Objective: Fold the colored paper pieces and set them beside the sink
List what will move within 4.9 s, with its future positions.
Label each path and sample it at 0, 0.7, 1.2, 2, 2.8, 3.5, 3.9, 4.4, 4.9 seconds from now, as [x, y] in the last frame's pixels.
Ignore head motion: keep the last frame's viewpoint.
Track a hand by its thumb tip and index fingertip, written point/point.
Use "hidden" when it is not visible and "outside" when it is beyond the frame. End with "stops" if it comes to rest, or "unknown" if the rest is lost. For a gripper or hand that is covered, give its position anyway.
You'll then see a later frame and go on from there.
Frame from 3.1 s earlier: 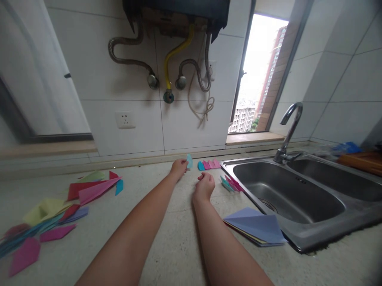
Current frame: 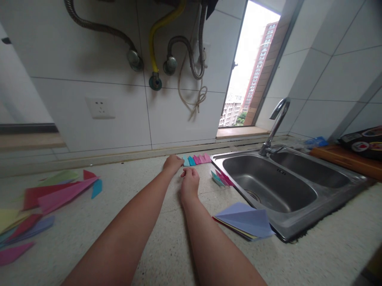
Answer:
left hand: [183, 163]/[182, 164] [179, 161]/[180, 162] [182, 163]/[183, 162] [182, 165]/[183, 161] [170, 183]/[174, 178] [129, 230]/[139, 220] [124, 235]/[134, 223] [111, 253]/[124, 240] [105, 251]/[120, 237]
right hand: [188, 170]/[184, 171] [186, 170]/[183, 171] [185, 170]/[182, 173] [184, 170]/[181, 174] [184, 171]/[180, 171] [124, 220]/[120, 221] [120, 227]/[113, 225] [121, 231]/[116, 230] [123, 233]/[120, 231]

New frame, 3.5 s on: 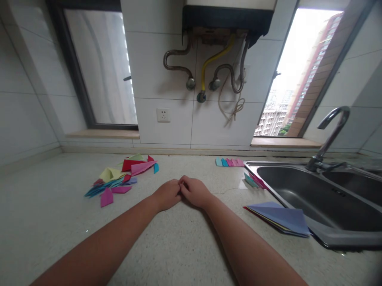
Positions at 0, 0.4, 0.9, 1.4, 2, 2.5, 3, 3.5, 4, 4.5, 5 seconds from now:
magenta folded paper: [121, 189] [121, 189] [121, 189] [121, 189] [121, 189] [121, 189] [126, 187] [127, 187] [149, 178] [169, 183] [171, 178]
left hand: [182, 196]/[188, 192] [180, 197]/[184, 193] [175, 202]/[180, 199] [172, 200]/[178, 196] [169, 198]/[174, 195] [124, 174]/[128, 170] [123, 193]/[131, 184] [126, 191]/[131, 185] [150, 179]/[154, 173] [164, 181]/[167, 175] [166, 180]/[168, 175]
right hand: [183, 186]/[180, 186] [180, 189]/[176, 187] [181, 191]/[177, 191] [181, 193]/[178, 193] [181, 194]/[178, 195] [180, 194]/[178, 195] [180, 195]/[178, 196] [180, 196]/[177, 197] [180, 195]/[177, 197] [175, 187]/[174, 190] [178, 184]/[177, 183]

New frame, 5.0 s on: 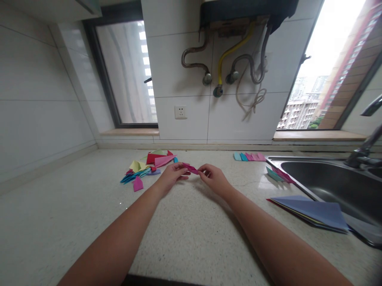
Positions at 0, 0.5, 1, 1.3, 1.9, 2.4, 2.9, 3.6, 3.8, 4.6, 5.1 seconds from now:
left hand: [189, 169]/[190, 165] [191, 173]/[192, 168] [191, 172]/[191, 165] [192, 171]/[191, 166] [194, 174]/[197, 169] [194, 176]/[196, 172] [195, 176]/[197, 174] [194, 173]/[194, 172] [194, 172]/[192, 172] [191, 168]/[191, 167] [193, 172]/[194, 172]

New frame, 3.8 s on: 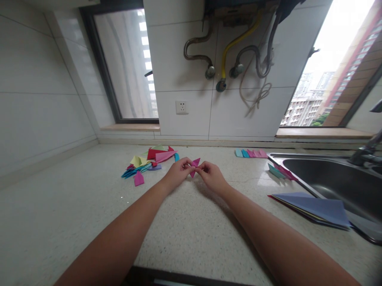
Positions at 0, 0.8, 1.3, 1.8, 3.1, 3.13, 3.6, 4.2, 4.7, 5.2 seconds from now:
magenta folded paper: [195, 167] [196, 166] [195, 168] [195, 169] [192, 173] [192, 173] [197, 168] [191, 161] [188, 161] [193, 156]
left hand: [196, 168]/[194, 168] [193, 163]/[193, 162] [194, 168]/[196, 168] [194, 171]/[191, 171] [195, 176]/[191, 175] [195, 176]/[191, 175] [193, 169]/[191, 168] [188, 162]/[188, 163] [187, 163]/[188, 161] [191, 169]/[191, 169]
right hand: [197, 169]/[198, 172] [198, 167]/[198, 169] [197, 170]/[198, 171] [195, 171]/[197, 173] [194, 174]/[196, 177] [194, 174]/[196, 176] [199, 169]/[200, 171] [199, 168]/[199, 167] [200, 168]/[201, 169] [204, 164]/[205, 165]

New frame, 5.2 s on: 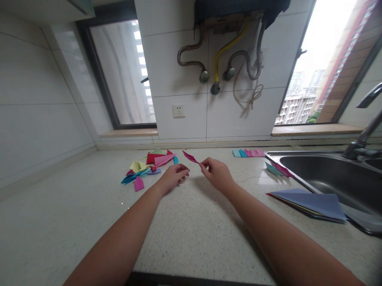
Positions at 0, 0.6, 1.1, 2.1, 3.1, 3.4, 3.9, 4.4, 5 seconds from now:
magenta folded paper: [191, 158] [191, 170] [195, 165] [268, 171] stops
left hand: [190, 171]/[189, 172] [183, 163]/[184, 163] [185, 165]/[185, 164] [192, 182]/[192, 184] [193, 182]/[192, 185] [193, 182]/[193, 185] [191, 182]/[191, 184] [190, 181]/[190, 183] [160, 164]/[160, 162]
right hand: [202, 165]/[203, 167] [202, 173]/[201, 175] [208, 170]/[207, 171] [279, 176]/[282, 174] [277, 174]/[281, 173] [254, 166]/[256, 167] [197, 177]/[198, 179] [197, 185]/[198, 187] [198, 185]/[198, 188]

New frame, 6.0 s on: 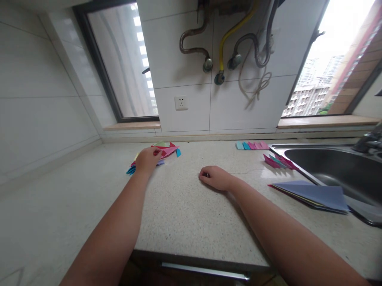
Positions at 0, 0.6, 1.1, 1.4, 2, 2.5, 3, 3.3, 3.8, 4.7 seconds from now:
small red folded paper: [162, 153] [193, 158] [196, 159] [198, 159] [195, 162] [196, 163] stops
left hand: [161, 152]/[162, 152] [185, 154]/[185, 155] [188, 156]/[189, 157] [191, 158]/[192, 157] [194, 162]/[195, 160] [196, 163]/[196, 163] [197, 163]/[198, 164] [198, 164]/[197, 161] stops
right hand: [202, 178]/[201, 179] [203, 168]/[203, 161] [203, 167]/[204, 160] [204, 164]/[204, 160] [202, 165]/[201, 165] [199, 168]/[200, 165] [198, 168]/[200, 166] [201, 166]/[203, 166] stops

